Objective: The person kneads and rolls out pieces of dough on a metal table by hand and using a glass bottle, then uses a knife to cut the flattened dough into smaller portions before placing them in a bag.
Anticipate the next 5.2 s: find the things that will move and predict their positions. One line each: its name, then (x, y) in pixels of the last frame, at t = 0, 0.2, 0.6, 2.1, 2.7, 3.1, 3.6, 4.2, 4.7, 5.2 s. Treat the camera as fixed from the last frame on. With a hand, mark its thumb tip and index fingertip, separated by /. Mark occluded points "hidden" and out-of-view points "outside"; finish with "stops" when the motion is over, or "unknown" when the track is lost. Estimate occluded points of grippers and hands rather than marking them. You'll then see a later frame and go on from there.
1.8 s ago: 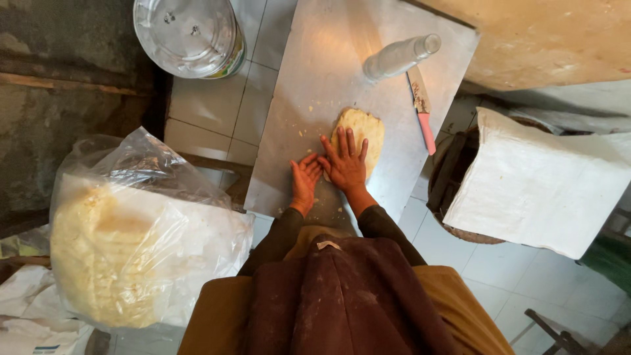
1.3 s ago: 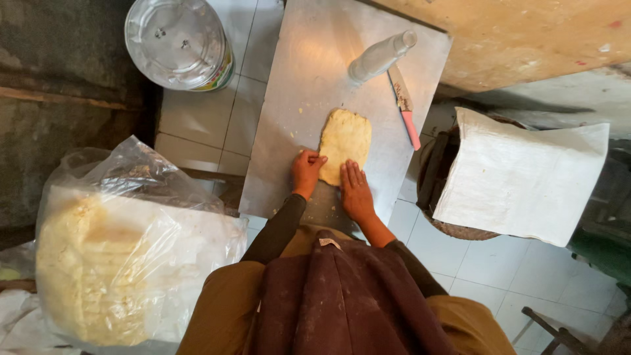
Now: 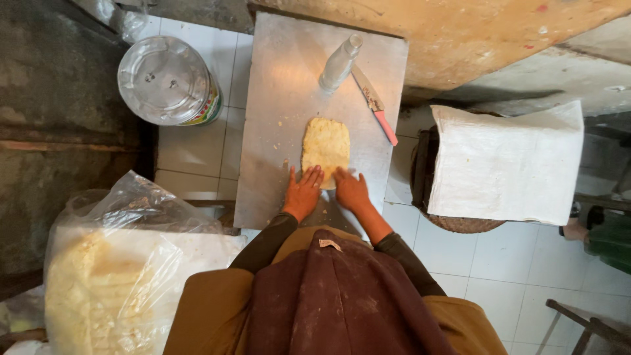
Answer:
flattened piece of yellow dough: (325, 153) (329, 152) (326, 150) (325, 154) (321, 141) (318, 137) (320, 139) stops
clear glass bottle: (339, 65) (339, 65) (339, 65) (318, 154) (312, 146) (312, 129) (316, 130) (317, 154) (311, 176) (314, 177)
left hand: (319, 191)/(321, 171) (322, 182)/(324, 170) (319, 166)/(315, 146) (309, 180)/(305, 159) (301, 141)/(297, 134) (300, 109)/(292, 116) (301, 104)/(293, 109) (314, 155)/(295, 145) (308, 187)/(295, 161) (308, 182)/(300, 163)
right hand: (343, 189)/(338, 175) (344, 176)/(339, 157) (340, 168)/(336, 148) (323, 167)/(328, 139) (336, 134)/(339, 135) (338, 108)/(341, 113) (336, 99)/(342, 92) (327, 125)/(336, 102) (328, 171)/(334, 154) (330, 179)/(337, 160)

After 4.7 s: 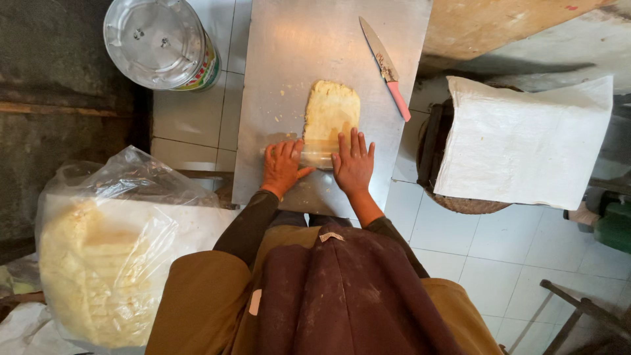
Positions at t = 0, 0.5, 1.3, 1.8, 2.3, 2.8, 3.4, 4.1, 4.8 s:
flattened piece of yellow dough: (331, 124) (332, 121) (325, 114) (332, 120) (328, 113) (337, 121) (331, 112) (326, 116) (328, 107)
clear glass bottle: (315, 158) (318, 158) (321, 105) (321, 136) (328, 91) (327, 132) (333, 90) (322, 113) (329, 80)
left hand: (312, 169)/(299, 141) (313, 164)/(305, 143) (303, 84)/(297, 95) (310, 138)/(303, 121) (311, 60)/(306, 63) (316, 138)/(312, 118) (319, 66)/(312, 73) (307, 106)/(301, 97) (310, 51)/(302, 61)
right hand: (334, 154)/(342, 134) (335, 161)/(344, 141) (346, 78)/(351, 77) (343, 136)/(352, 122) (356, 52)/(364, 48) (355, 133)/(366, 118) (364, 67)/(372, 66) (343, 112)/(352, 96) (354, 58)/(362, 44)

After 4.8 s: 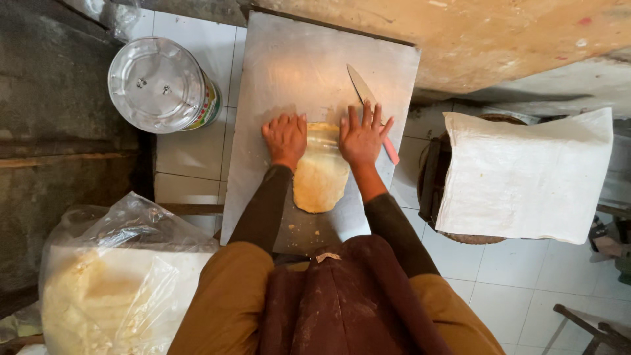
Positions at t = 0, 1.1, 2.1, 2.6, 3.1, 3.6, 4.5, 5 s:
clear glass bottle: (321, 142) (319, 141) (309, 190) (311, 201) (306, 222) (307, 217) (299, 216) (290, 204)
left hand: (302, 117)/(296, 125) (300, 114)/(295, 118) (295, 185)/(285, 175) (299, 210)/(287, 193) (297, 231)/(286, 210) (303, 224)/(284, 210) (288, 225)/(279, 205) (272, 211)/(267, 188)
right hand: (344, 123)/(352, 109) (342, 115)/(352, 111) (329, 181)/(336, 162) (336, 210)/(337, 185) (326, 238)/(335, 216) (328, 209)/(339, 208) (323, 216)/(329, 205) (319, 221)/(328, 198)

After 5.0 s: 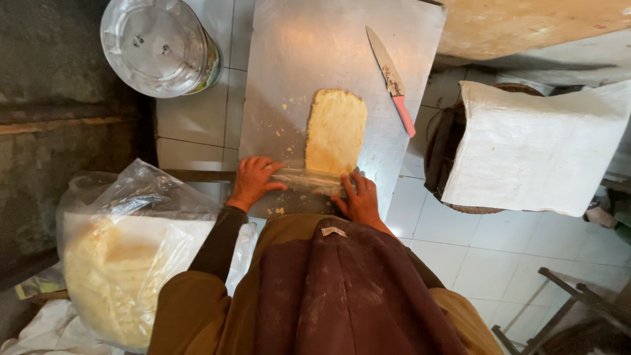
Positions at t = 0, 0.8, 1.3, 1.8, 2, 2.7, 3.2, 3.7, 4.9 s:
flattened piece of yellow dough: (335, 135) (332, 134) (330, 139) (332, 137) (327, 136) (327, 134) (326, 135) (326, 126) (327, 125)
clear glass bottle: (304, 180) (314, 155) (322, 138) (318, 152) (317, 135) (317, 116) (318, 123) (324, 89) (320, 122)
left hand: (285, 188)/(279, 163) (313, 146)/(312, 143) (314, 103)/(308, 112) (316, 147)/(313, 136) (314, 124)/(311, 122) (321, 95)/(318, 84) (308, 118)/(305, 102) (313, 67)/(306, 76) (305, 112)/(301, 110)
right hand: (334, 198)/(344, 176) (344, 151)/(346, 150) (346, 104)/(353, 110) (336, 154)/(348, 138) (339, 124)/(345, 123) (333, 95)/(332, 88) (336, 136)/(345, 115) (354, 82)/(359, 91) (343, 109)/(350, 112)

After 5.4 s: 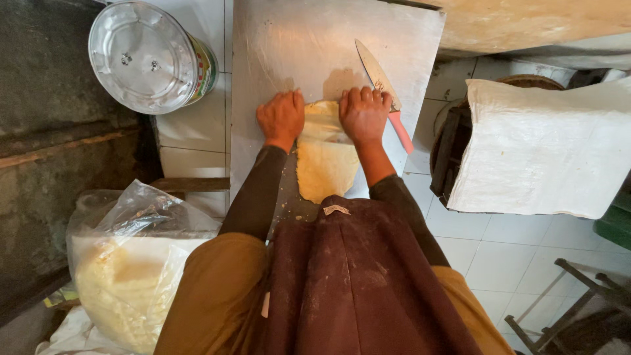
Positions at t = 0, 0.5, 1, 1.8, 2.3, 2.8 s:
flattened piece of yellow dough: (325, 154) (330, 164) (336, 166) (334, 171) (332, 164) (325, 167)
clear glass bottle: (321, 127) (325, 161) (325, 184) (325, 210) (323, 207) (320, 186)
left hand: (298, 92)/(294, 103) (308, 146)/(302, 143) (318, 190)/(301, 178) (324, 218)/(319, 202) (308, 214)/(311, 197) (312, 176)/(299, 170)
right hand: (346, 91)/(354, 100) (342, 142)/(357, 122) (352, 175)/(364, 149) (353, 211)/(366, 190) (337, 215)/(351, 200) (335, 178)/(347, 166)

